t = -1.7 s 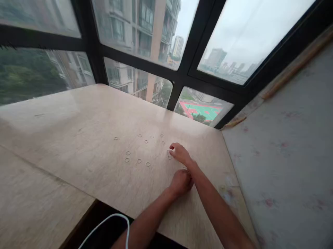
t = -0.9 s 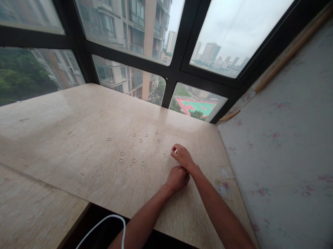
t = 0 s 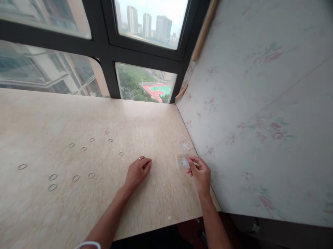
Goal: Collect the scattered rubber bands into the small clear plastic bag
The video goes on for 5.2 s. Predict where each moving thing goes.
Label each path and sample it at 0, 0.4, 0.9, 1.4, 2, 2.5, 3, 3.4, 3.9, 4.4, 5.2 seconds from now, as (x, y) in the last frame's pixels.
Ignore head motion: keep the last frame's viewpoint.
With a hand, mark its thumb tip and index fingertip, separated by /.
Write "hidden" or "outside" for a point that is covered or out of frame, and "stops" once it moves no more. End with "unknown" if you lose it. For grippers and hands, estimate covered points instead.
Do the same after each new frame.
small thin rubber band: (110, 140) (110, 140) (110, 140) (110, 140) (110, 140) (110, 144) (112, 148) (122, 143) (149, 142) (184, 158) hidden
left hand: (150, 163)/(152, 162) (150, 163)/(152, 162) (145, 164)/(148, 164) (103, 151)/(105, 148) (110, 142)/(109, 146) (105, 146)/(107, 147) (107, 150)/(107, 150) (120, 144)/(119, 144) (147, 142)/(146, 142) (181, 158)/(183, 159) (172, 159)/(175, 160)
right hand: (190, 160)/(189, 158) (185, 173)/(183, 168) (178, 177)/(175, 174) (177, 178)/(175, 175) (176, 178)/(175, 175) (176, 178)/(175, 176) (176, 178)/(174, 175) (177, 178)/(174, 176) (177, 177)/(173, 176) stops

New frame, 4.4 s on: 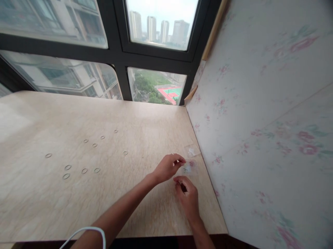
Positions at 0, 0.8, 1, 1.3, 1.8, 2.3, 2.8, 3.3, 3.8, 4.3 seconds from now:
dark rubber band: (68, 167) (68, 167) (68, 167) (68, 167) (68, 167) (68, 167) (72, 174) (89, 163) (143, 166) (183, 174)
left hand: (182, 164)/(185, 165) (173, 163)/(177, 165) (153, 163)/(156, 164) (144, 162)/(148, 162) (144, 166)/(150, 164) (144, 164)/(149, 161) (145, 164)/(149, 161) (144, 162)/(148, 161) stops
right hand: (179, 183)/(174, 181) (179, 183)/(174, 181) (178, 183)/(174, 181) (176, 184)/(176, 180) (81, 178)/(82, 174) (65, 171)/(66, 169) (70, 173)/(73, 172) (83, 162)/(91, 161) (141, 169)/(148, 164) (183, 179)/(186, 174)

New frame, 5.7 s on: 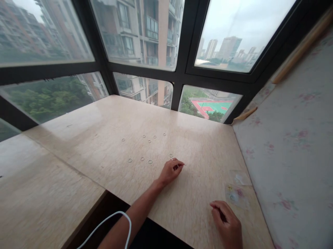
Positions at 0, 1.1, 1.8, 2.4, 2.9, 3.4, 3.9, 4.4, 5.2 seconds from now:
brownish rubber band: (142, 159) (142, 159) (159, 163) (230, 184) (250, 195) hidden hidden hidden hidden
small olive rubber band: (171, 155) (171, 155) (171, 155) (171, 155) (171, 155) (171, 155) (171, 155) (171, 155) (175, 161)
left hand: (181, 166)/(184, 166) (142, 158)/(140, 162) (159, 164)/(157, 165) (234, 183)/(230, 182) (249, 195)/(253, 197) (217, 175)/(219, 175) (198, 173)/(201, 173) unknown
right hand: (214, 208)/(210, 207) (212, 208)/(207, 206) (211, 211)/(205, 209) (213, 214)/(206, 208) (216, 215)/(207, 206) (217, 212)/(209, 207) (211, 199)/(206, 198) (173, 156)/(171, 153) (176, 162)/(176, 163)

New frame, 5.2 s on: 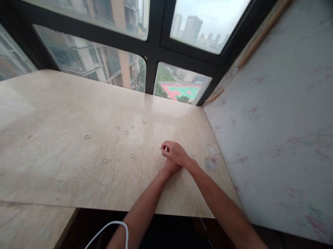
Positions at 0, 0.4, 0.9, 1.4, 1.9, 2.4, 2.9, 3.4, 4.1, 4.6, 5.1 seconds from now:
small olive rubber band: (161, 149) (205, 161) (221, 163) hidden hidden hidden hidden hidden hidden hidden hidden
dark green rubber band: (133, 156) (133, 156) (133, 156) (133, 156) (133, 156) (133, 156) (133, 156) (132, 156) (183, 153) (217, 159) (211, 161)
right hand: (163, 150)/(163, 151) (208, 158)/(208, 159) (224, 163)/(222, 164) (222, 166)/(218, 166) (206, 180)/(201, 181) (203, 185)/(200, 183) (203, 185)/(200, 183) (203, 185)/(200, 183) (205, 183)/(202, 183) (207, 180)/(203, 180) (208, 179)/(203, 180)

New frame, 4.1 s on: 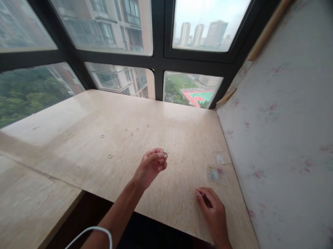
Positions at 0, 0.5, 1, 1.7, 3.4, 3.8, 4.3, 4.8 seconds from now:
dark green rubber band: (165, 154) (214, 167) (213, 171) hidden hidden hidden hidden hidden
green rubber band: (110, 156) (110, 156) (110, 156) (110, 156) (121, 150) (174, 152) (220, 174) (217, 177)
left hand: (164, 155)/(162, 158) (214, 167)/(211, 168) (211, 171)/(214, 172) (155, 157)/(159, 156) (151, 155)/(154, 158) (153, 153)/(156, 153) stops
right hand: (198, 194)/(196, 193) (201, 190)/(197, 191) (202, 191)/(197, 191) (195, 192)/(196, 190) (117, 149)/(123, 149) (172, 153)/(177, 151) (225, 175)/(226, 172) (222, 180)/(220, 175)

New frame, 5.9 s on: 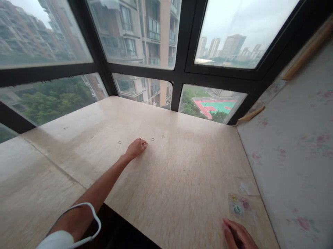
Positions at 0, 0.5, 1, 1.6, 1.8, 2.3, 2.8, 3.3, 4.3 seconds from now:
small dark rubber band: (147, 144) (146, 147) (158, 153) (231, 187) (254, 205) (250, 210) hidden hidden hidden
left hand: (146, 145)/(147, 145) (145, 147)/(144, 148) (158, 152)/(157, 153) (236, 188)/(228, 182) (253, 206)/(253, 205) (250, 208)/(256, 213) (211, 181)/(213, 183) (173, 162)/(176, 163) (173, 166)/(177, 166)

